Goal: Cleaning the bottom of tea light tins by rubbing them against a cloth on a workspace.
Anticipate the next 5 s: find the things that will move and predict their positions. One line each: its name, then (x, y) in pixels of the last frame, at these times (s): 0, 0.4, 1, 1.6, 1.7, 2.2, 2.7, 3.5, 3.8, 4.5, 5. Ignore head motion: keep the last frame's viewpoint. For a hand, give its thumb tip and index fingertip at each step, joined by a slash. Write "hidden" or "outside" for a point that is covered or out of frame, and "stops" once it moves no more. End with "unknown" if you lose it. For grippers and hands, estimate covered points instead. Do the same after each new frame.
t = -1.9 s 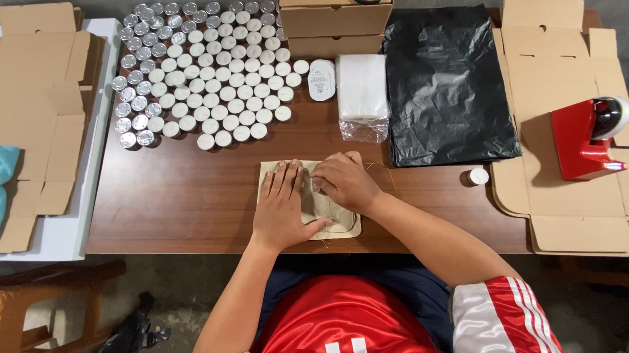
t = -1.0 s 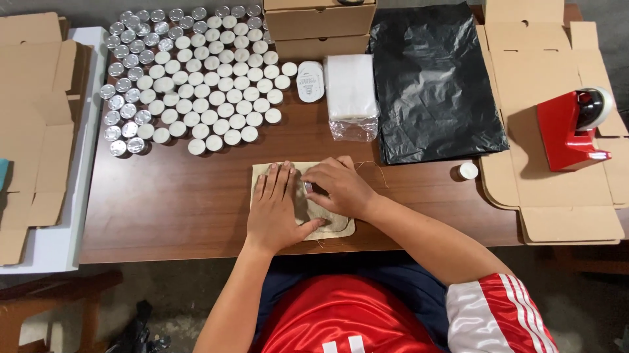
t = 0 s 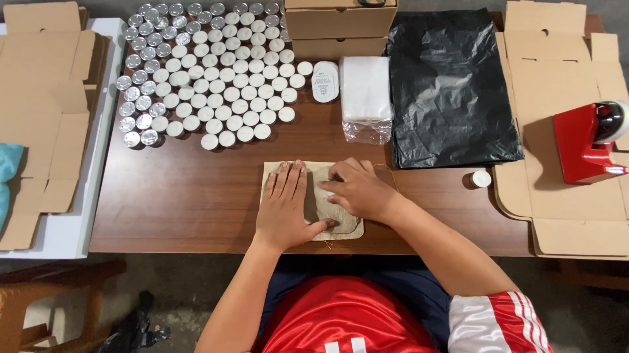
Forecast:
white tea light in metal tin: (329, 191) (355, 199) (365, 202) (458, 173) stops
white tea light in metal tin: (286, 115) (286, 115) (286, 115) (286, 115) (286, 115) (286, 115) (286, 114) (326, 195) (326, 188) (336, 173) (331, 172)
right hand: (329, 201)/(325, 188) (356, 207)/(351, 196) (360, 211)/(358, 197) (453, 182)/(456, 174) (454, 181)/(456, 175) (449, 176)/(456, 167) (297, 133)/(285, 115) (322, 206)/(319, 189) (319, 199)/(319, 182) (331, 181)/(329, 167) (322, 179)/(325, 164)

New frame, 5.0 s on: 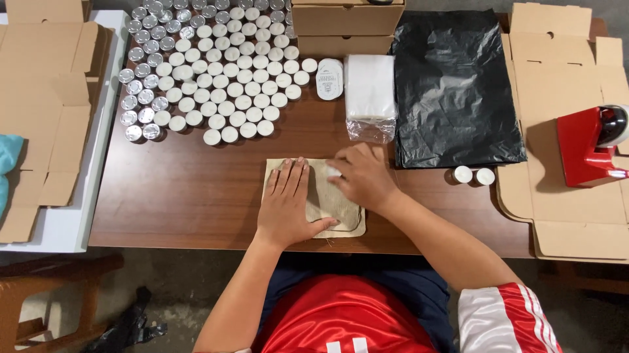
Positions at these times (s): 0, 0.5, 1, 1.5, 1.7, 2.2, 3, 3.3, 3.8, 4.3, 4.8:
white tea light in metal tin: (334, 172) (328, 180) (325, 196) (326, 197) (324, 193) (324, 200) (324, 206) (325, 183) (323, 191) (325, 204) (327, 183)
right hand: (325, 178)/(328, 163) (323, 193)/(324, 170) (322, 204)/(323, 187) (321, 208)/(324, 190) (321, 201)/(324, 187) (324, 210)/(326, 192) (321, 214)/(322, 198) (322, 185)/(324, 179) (322, 197)/(320, 183) (324, 213)/(321, 196) (319, 193)/(326, 175)

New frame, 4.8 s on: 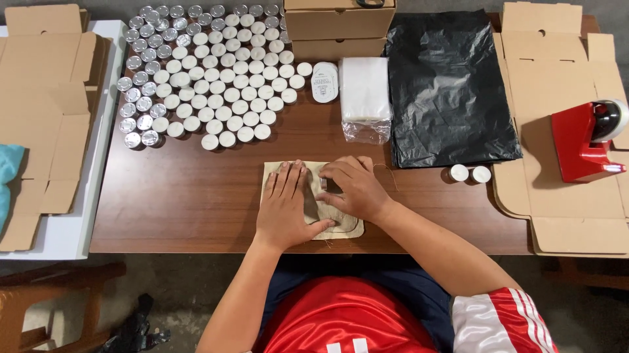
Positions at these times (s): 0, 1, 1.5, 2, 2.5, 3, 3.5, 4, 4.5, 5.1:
white tea light in metal tin: (323, 184) (323, 203) (321, 189) (323, 186) (319, 188) (320, 202) (370, 154) (360, 161) (335, 176) (337, 170)
right hand: (316, 194)/(322, 177) (321, 211)/(319, 196) (318, 199)/(320, 185) (321, 186)/(318, 180) (317, 196)/(318, 180) (321, 212)/(320, 196) (381, 152)/(359, 140) (370, 162)/(354, 148) (327, 184)/(328, 170) (329, 176)/(331, 162)

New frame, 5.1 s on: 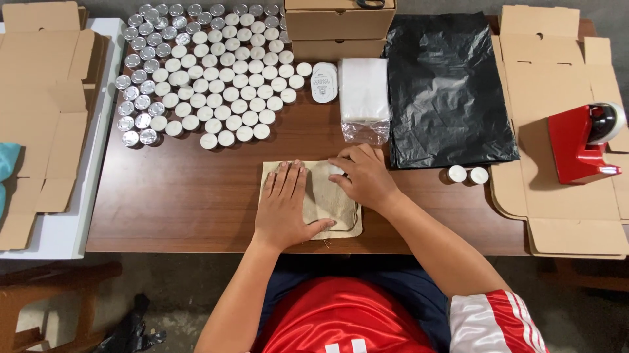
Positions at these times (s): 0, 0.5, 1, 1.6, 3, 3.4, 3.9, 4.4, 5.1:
white tea light in metal tin: (336, 170) (373, 163) (446, 204) (483, 190) stops
white tea light in metal tin: (261, 131) (261, 131) (261, 131) (261, 131) (322, 201) (318, 202) (323, 195) (331, 169) (322, 193)
right hand: (328, 175)/(330, 162) (384, 159)/(362, 148) (435, 208)/(442, 194) (465, 197)/(471, 192) (320, 212)/(316, 197) (314, 213)/(310, 200) (318, 203)/(313, 191) (326, 176)/(324, 164) (317, 202)/(310, 188)

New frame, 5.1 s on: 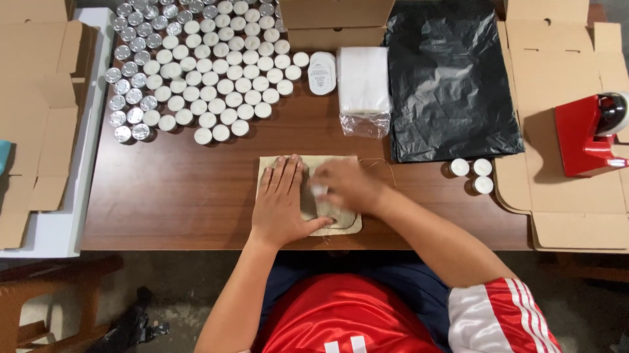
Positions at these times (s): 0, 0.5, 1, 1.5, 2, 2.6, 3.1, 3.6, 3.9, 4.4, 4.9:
white tea light in metal tin: (319, 189) (332, 160) (321, 191) (320, 199) (321, 177) (325, 173) (322, 177) (320, 201) (323, 174) (318, 190) (319, 203)
right hand: (315, 198)/(308, 184) (325, 168)/(326, 155) (314, 201)/(312, 186) (321, 207)/(316, 194) (317, 189)/(319, 166) (321, 170)/(321, 165) (319, 185)/(316, 171) (320, 210)/(317, 194) (318, 172)/(320, 169) (312, 198)/(312, 182) (317, 216)/(318, 199)

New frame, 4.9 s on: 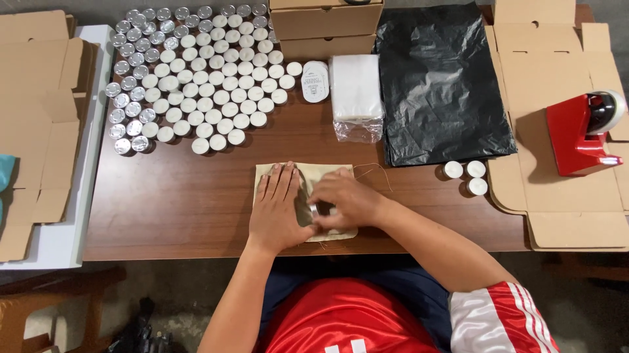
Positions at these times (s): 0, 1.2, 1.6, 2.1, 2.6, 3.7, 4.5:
white tea light in metal tin: (313, 209) (315, 183) (317, 187) (312, 208) (312, 195) (317, 191) (311, 189)
right hand: (313, 222)/(313, 205) (313, 194)/(315, 176) (316, 181)/(315, 179) (311, 219)/(311, 203) (311, 205)/(313, 186) (321, 187)/(312, 184) (309, 197)/(310, 184)

